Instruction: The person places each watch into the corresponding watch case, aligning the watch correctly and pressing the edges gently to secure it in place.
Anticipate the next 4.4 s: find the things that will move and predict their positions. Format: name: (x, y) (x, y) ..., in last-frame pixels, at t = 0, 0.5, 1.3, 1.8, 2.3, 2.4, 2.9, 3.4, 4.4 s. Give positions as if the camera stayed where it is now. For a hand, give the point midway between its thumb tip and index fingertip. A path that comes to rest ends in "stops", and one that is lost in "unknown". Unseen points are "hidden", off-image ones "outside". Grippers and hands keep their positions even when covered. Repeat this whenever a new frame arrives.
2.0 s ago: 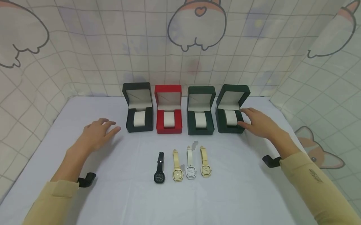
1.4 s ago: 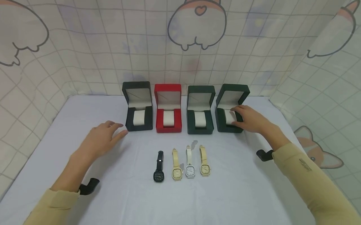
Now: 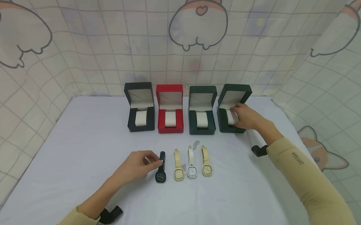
black wristwatch: (161, 174) (161, 174) (161, 173) (162, 165) (165, 158) (166, 156) (169, 149) (172, 146) (176, 141)
white watch cushion: (232, 117) (232, 117) (232, 117) (233, 115) (234, 112) (233, 112) (230, 111) (227, 111) (219, 115)
left hand: (161, 161) (163, 172) (161, 170) (161, 162) (164, 155) (166, 154) (168, 147) (171, 143) (174, 140)
right hand: (229, 117) (230, 117) (230, 117) (232, 115) (232, 113) (231, 113) (228, 111) (225, 112) (217, 115)

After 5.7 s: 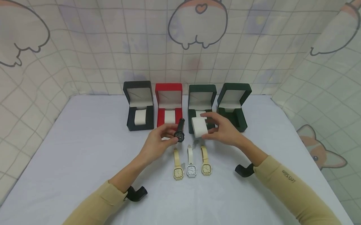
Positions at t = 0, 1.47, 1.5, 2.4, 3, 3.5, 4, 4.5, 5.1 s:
white watch cushion: (200, 126) (195, 132) (195, 132) (194, 130) (193, 130) (192, 130) stops
left hand: (178, 133) (185, 135) (185, 135) (183, 135) (185, 134) (185, 133) stops
right hand: (200, 126) (194, 131) (194, 131) (194, 129) stops

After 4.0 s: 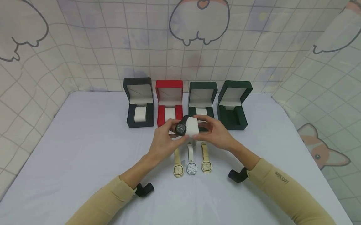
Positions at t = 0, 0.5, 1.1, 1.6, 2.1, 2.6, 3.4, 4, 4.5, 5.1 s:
white watch cushion: (192, 127) (192, 126) (191, 125) (191, 123) (190, 121) (190, 120) (190, 119) (191, 124) (190, 126) (188, 128)

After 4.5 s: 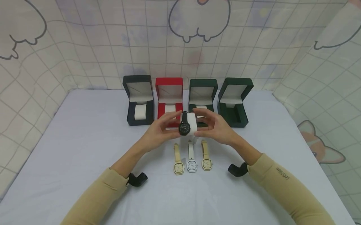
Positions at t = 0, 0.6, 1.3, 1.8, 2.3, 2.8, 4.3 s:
left hand: (180, 123) (180, 125) (179, 126) (180, 126) (180, 125) (182, 125) (185, 130)

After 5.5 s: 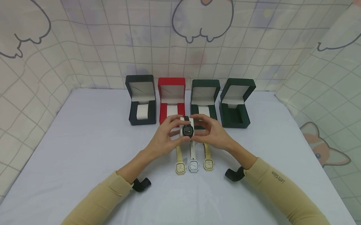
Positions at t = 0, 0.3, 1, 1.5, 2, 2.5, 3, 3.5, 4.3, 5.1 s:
black wristwatch: (188, 130) (187, 129) (187, 128) (187, 128) (187, 127) (187, 127) (187, 126) (188, 126) (191, 126) (204, 123)
white watch cushion: (187, 128) (187, 127) (187, 128) (187, 127) (187, 127) (187, 127) (187, 127) (188, 127) (191, 126) (203, 123)
right hand: (190, 127) (189, 127) (189, 127) (189, 126) (190, 127) (189, 127) (189, 127) (190, 126) (192, 126) (205, 122)

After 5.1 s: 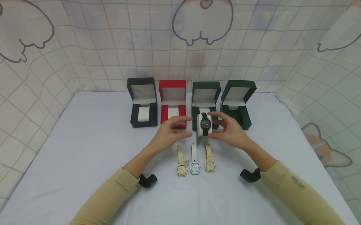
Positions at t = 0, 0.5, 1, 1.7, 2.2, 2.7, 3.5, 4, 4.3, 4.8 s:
black wristwatch: (205, 124) (221, 118) (230, 114) (238, 111) (238, 111) (237, 112) stops
white watch cushion: (204, 124) (219, 118) (229, 115) (237, 112) (238, 113) stops
left hand: (190, 126) (190, 127) (191, 127) (192, 128) (194, 128) (197, 126) (200, 125) (207, 123) (214, 122) (224, 115)
right hand: (206, 124) (221, 119) (229, 114) (237, 111) (237, 112) (236, 113) (236, 114) (239, 112) (252, 99) (257, 81)

